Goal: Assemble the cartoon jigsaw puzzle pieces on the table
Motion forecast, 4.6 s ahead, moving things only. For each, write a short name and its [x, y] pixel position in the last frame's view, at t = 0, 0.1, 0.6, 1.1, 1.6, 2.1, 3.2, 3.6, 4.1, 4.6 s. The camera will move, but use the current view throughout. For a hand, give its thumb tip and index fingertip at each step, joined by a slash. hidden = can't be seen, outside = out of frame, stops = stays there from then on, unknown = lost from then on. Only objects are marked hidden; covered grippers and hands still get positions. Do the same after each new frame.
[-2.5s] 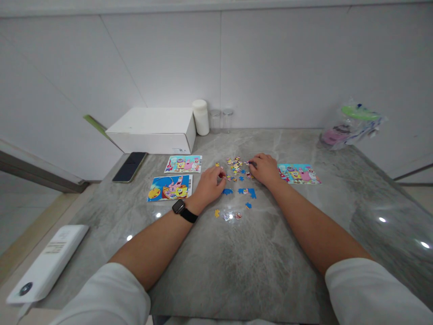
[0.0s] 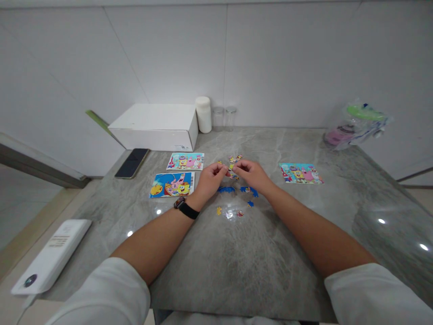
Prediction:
yellow puzzle piece with dark edge: [232, 168] [232, 168] [232, 168] [232, 169] [232, 169] [240, 166] [256, 200] [255, 201] [270, 199] [260, 214]
left hand: [228, 166]/[228, 173] [228, 167]/[229, 174] [230, 168]/[231, 174] [231, 171]/[230, 175] [231, 172]/[229, 176] [230, 174]/[235, 177] [233, 220]/[240, 217] [234, 220]/[241, 218] [236, 219]/[242, 219] [233, 217]/[238, 216]
right hand: [231, 169]/[233, 173] [231, 168]/[234, 172] [233, 166]/[235, 170] [233, 167]/[236, 171] [234, 166]/[235, 172] [240, 165]/[243, 170] [257, 199]/[260, 203] [257, 201]/[260, 204] [270, 198]/[273, 203] [262, 212]/[265, 217]

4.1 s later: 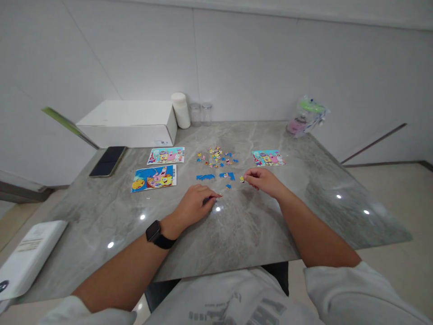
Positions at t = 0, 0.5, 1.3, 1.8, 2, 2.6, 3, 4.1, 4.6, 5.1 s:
yellow puzzle piece with dark edge: [242, 179] [237, 194] stops
left hand: [216, 199]/[221, 198] [214, 197]/[218, 197] [202, 195]/[204, 191] [201, 193]/[203, 190] [200, 189]/[202, 187] [188, 170]/[186, 189] [192, 146]/[196, 150] [198, 157]/[202, 157] stops
right hand: [242, 178]/[246, 182] [238, 191]/[241, 196] [240, 198]/[239, 195] [240, 200]/[240, 198] [239, 196]/[239, 194] [244, 161]/[243, 161] [242, 125]/[241, 126] [227, 149]/[226, 150] [221, 154]/[221, 151] [221, 155]/[220, 152]

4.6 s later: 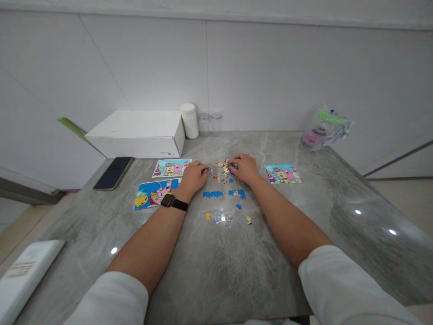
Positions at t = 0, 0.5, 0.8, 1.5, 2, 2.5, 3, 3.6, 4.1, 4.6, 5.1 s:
blue multicolored puzzle piece: hidden hidden hidden hidden hidden [209, 169] [218, 167] [216, 166] [218, 169] stops
left hand: [206, 170]/[210, 169] [206, 170]/[210, 170] [206, 170]/[210, 169] [206, 170]/[210, 169] [204, 169]/[209, 168] [206, 168]/[210, 167] [218, 169]/[215, 173] [215, 166]/[214, 172] [218, 169]/[215, 174] stops
right hand: [230, 167]/[230, 164] [230, 168]/[229, 165] [230, 168]/[229, 166] [244, 160]/[243, 160] [232, 169]/[233, 167] [234, 160]/[233, 162] [222, 162]/[221, 166] [220, 164]/[221, 167] [219, 170]/[220, 173] stops

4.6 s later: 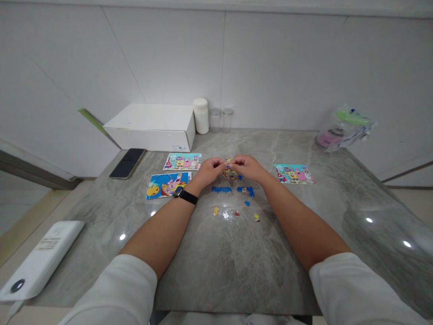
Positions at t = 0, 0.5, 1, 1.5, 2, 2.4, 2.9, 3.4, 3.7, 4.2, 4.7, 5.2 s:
blue multicolored puzzle piece: [228, 165] [228, 165] [227, 164] [227, 162] [216, 194] [221, 199] [221, 199] [219, 198] [219, 198] stops
left hand: [228, 164]/[223, 170] [228, 165]/[224, 171] [227, 164]/[223, 169] [225, 161]/[221, 168] [216, 193]/[215, 198] [222, 201]/[219, 204] [221, 200]/[217, 206] [217, 196]/[216, 203] [218, 197]/[218, 204] [220, 199]/[219, 205] stops
right hand: [230, 166]/[231, 169] [230, 167]/[231, 169] [230, 165]/[230, 168] [229, 166]/[229, 168] [228, 191]/[229, 195] [224, 200]/[226, 205] stops

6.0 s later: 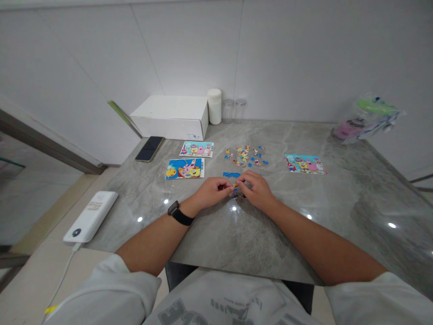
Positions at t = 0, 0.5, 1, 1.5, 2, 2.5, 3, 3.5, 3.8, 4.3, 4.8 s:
blue multicolored puzzle piece: [233, 187] [234, 187] [232, 184] [233, 184] [231, 183] [232, 185] [220, 185] [220, 192] [226, 199] stops
left hand: [235, 189]/[230, 195] [235, 189]/[229, 195] [233, 185]/[230, 190] [233, 185]/[230, 191] [230, 190]/[230, 187] [232, 191]/[234, 183] [217, 189]/[221, 185] [217, 197]/[221, 191] [224, 201]/[226, 197] stops
right hand: [237, 181]/[237, 187] [237, 181]/[237, 186] [238, 180]/[237, 185] [238, 182]/[237, 186] [238, 181]/[239, 186] [237, 182]/[237, 188] [235, 187]/[233, 188] [236, 192]/[227, 189] [243, 189]/[234, 190] [237, 200]/[233, 194] [237, 199]/[236, 195]

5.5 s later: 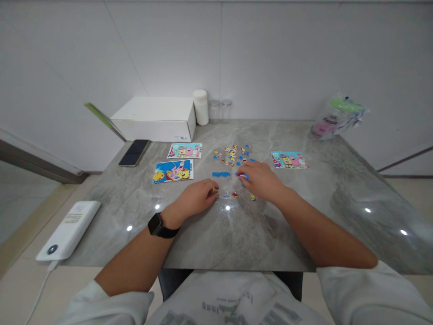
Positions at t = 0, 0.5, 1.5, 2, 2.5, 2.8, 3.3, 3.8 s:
left hand: [216, 195]/[218, 193] [218, 183]/[205, 194] [209, 174]/[203, 188] [209, 174]/[202, 188] [211, 175]/[203, 188] stops
right hand: [241, 178]/[238, 177] [262, 153]/[265, 161] [262, 140]/[260, 141] [250, 161]/[250, 160] [250, 164]/[249, 162] [252, 167]/[250, 164] [243, 158]/[241, 156] [234, 157]/[235, 156]

